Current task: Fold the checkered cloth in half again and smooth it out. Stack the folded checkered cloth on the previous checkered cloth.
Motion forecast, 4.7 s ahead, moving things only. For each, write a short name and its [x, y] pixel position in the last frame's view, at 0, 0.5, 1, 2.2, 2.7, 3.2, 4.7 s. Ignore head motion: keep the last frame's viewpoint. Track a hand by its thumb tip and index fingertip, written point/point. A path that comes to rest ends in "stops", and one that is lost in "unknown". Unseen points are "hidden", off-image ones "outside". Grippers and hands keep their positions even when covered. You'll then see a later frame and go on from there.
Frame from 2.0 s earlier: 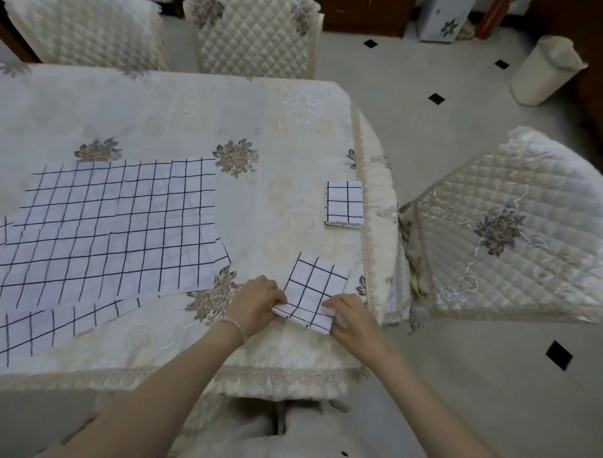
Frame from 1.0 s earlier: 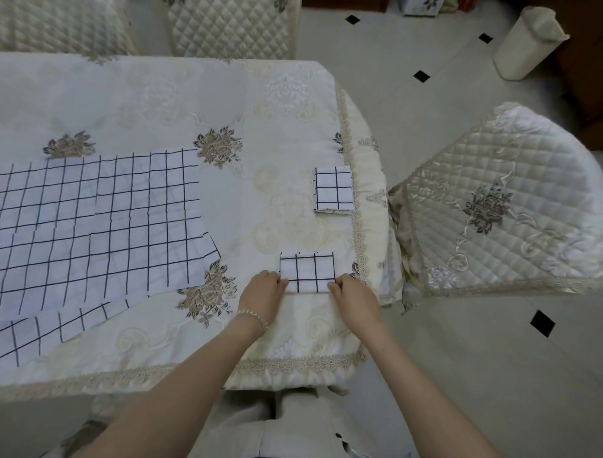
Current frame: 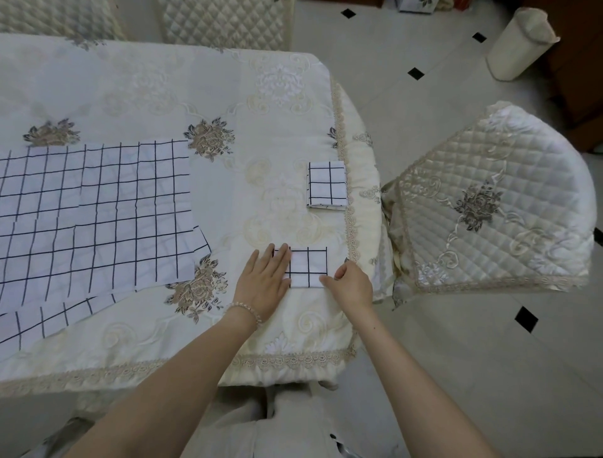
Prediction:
small folded checkered cloth: [301, 267] [303, 262] [298, 269] [298, 286] [325, 231] [326, 182] [323, 186]
left hand: [285, 279]/[280, 259] [285, 279]/[280, 256] [284, 276]/[275, 246] [272, 274]/[262, 249] [314, 241]/[308, 251] [310, 197]/[309, 189] [311, 175]/[310, 149]
right hand: [323, 274]/[338, 278] [284, 272]/[290, 247] [305, 271]/[312, 248] [320, 293]/[330, 289] [345, 230]/[348, 232] [351, 193]/[361, 183] [335, 172]/[340, 148]

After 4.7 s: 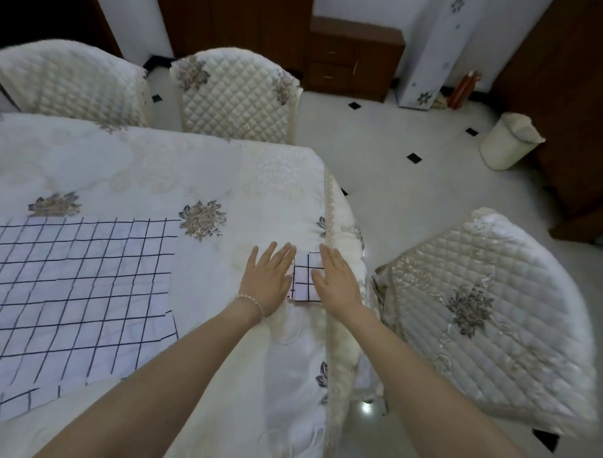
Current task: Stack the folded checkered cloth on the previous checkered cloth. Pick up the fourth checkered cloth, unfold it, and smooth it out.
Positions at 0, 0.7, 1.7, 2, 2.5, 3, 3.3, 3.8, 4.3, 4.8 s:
white checkered cloth: [71, 297] [71, 297] [70, 301] [122, 288] [249, 317] [293, 217] [234, 218] [183, 284] [196, 320] [196, 329]
left hand: [290, 270]/[293, 244] [97, 305]/[94, 280] [72, 303]/[75, 317] [125, 308]/[121, 324] [205, 322]/[208, 292] [172, 168]/[155, 174] [107, 154]/[105, 160] [76, 298]/[82, 287] [94, 378]/[89, 349] [126, 387]/[120, 356]
right hand: [316, 267]/[324, 243] [146, 291]/[150, 259] [142, 294]/[161, 285] [172, 278]/[176, 285] [211, 245]/[212, 247] [288, 68]/[318, 98] [294, 175]/[310, 171] [211, 343]/[190, 358] [234, 410]/[217, 395] [209, 388]/[215, 363]

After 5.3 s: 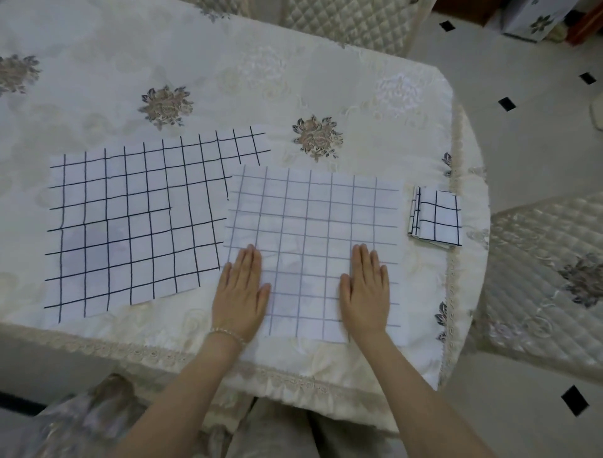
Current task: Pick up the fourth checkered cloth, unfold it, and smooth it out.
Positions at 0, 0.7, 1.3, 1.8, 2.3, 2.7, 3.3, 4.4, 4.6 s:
white checkered cloth: [311, 251] [313, 255] [314, 280] [313, 254] [315, 231] [313, 233] [313, 233] stops
left hand: [265, 284]/[253, 254] [313, 186]/[317, 183] [324, 236]/[323, 225] [326, 160]/[323, 163] [319, 122]/[321, 121] [305, 163]/[316, 150] [326, 199]/[328, 176] [259, 213]/[252, 188] [260, 213]/[253, 188]
right hand: [348, 274]/[359, 249] [348, 273]/[358, 248] [347, 278]/[349, 269] [348, 275]/[358, 248] stops

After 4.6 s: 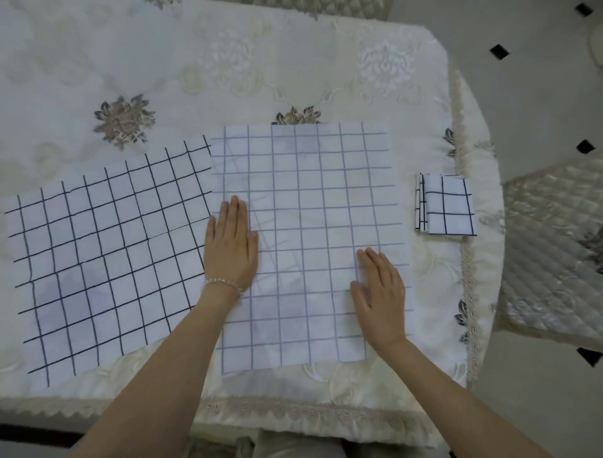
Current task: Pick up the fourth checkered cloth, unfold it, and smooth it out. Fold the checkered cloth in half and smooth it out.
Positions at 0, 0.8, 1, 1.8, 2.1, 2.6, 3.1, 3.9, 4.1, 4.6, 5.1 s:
white checkered cloth: [309, 241] [313, 246] [315, 250] [316, 248] [314, 244] [318, 278] [322, 300] [320, 297] [313, 295] stops
left hand: [250, 231]/[237, 204] [269, 202]/[251, 182] [328, 179]/[322, 157] [244, 126]/[247, 129] [243, 135]/[244, 136] [229, 236]/[235, 235] [232, 355]/[248, 353] [317, 331]/[319, 300] [343, 327]/[341, 294] [286, 321]/[279, 286] [286, 321]/[280, 287]
right hand: [357, 281]/[362, 253] [354, 151]/[359, 127] [355, 150]/[360, 126] [351, 152]/[360, 126] [363, 140]/[365, 100] [414, 227]/[409, 220] [413, 346]/[399, 335] [398, 356]/[386, 341] [391, 344]/[391, 348] [336, 329]/[334, 309] [376, 290]/[382, 259]

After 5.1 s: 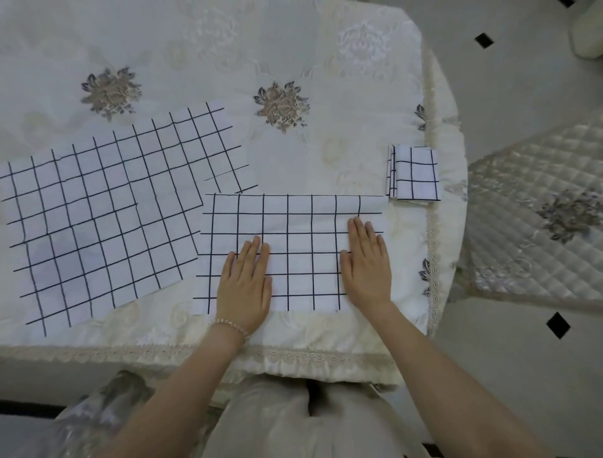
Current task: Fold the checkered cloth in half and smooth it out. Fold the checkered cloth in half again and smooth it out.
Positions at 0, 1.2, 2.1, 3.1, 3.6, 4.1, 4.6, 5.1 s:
white checkered cloth: [292, 252] [300, 253] [299, 252] [298, 252] [296, 255] [298, 270] [298, 258] [295, 260]
left hand: [265, 277]/[260, 248] [246, 219]/[237, 193] [248, 219]/[239, 193] [236, 283]/[205, 275] [226, 280]/[200, 279] [258, 277]/[256, 278] [212, 282]/[190, 267] [221, 290]/[216, 283]
right hand: [347, 250]/[354, 223] [254, 233]/[257, 209] [358, 216]/[367, 191] [307, 276]/[310, 239] [306, 272]/[311, 239] [296, 256]/[296, 240] [312, 254]/[310, 251] [301, 263]/[298, 262]

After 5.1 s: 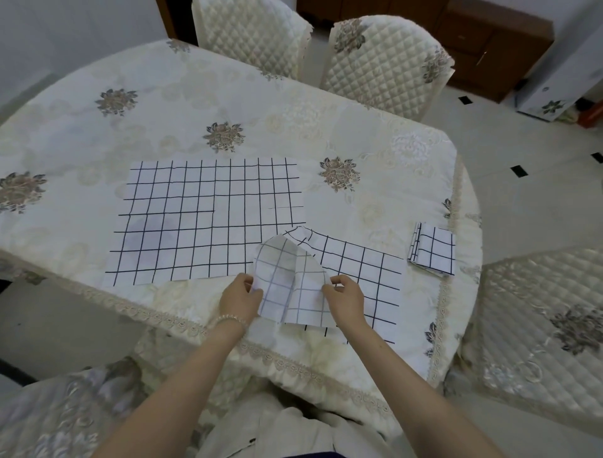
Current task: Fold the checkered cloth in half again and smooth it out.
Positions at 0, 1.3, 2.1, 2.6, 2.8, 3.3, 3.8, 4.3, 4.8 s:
white checkered cloth: [322, 283] [362, 295] [365, 297] [361, 296] [363, 292] [360, 296] [362, 296] [364, 296] [364, 316]
left hand: [257, 290]/[255, 284] [330, 296]/[326, 292] [330, 300]/[335, 281] [327, 309]/[334, 285] [362, 300]/[365, 278] [349, 257]/[346, 235] [346, 314]/[340, 284] [342, 282]/[336, 274] [331, 289]/[334, 284]
right hand: [327, 286]/[325, 285] [400, 322]/[395, 317] [399, 317]/[404, 316] [369, 301]/[377, 279] [369, 303]/[378, 281] [368, 303]/[379, 279] [368, 304]/[378, 281] [371, 299]/[376, 277] [404, 292]/[406, 281]

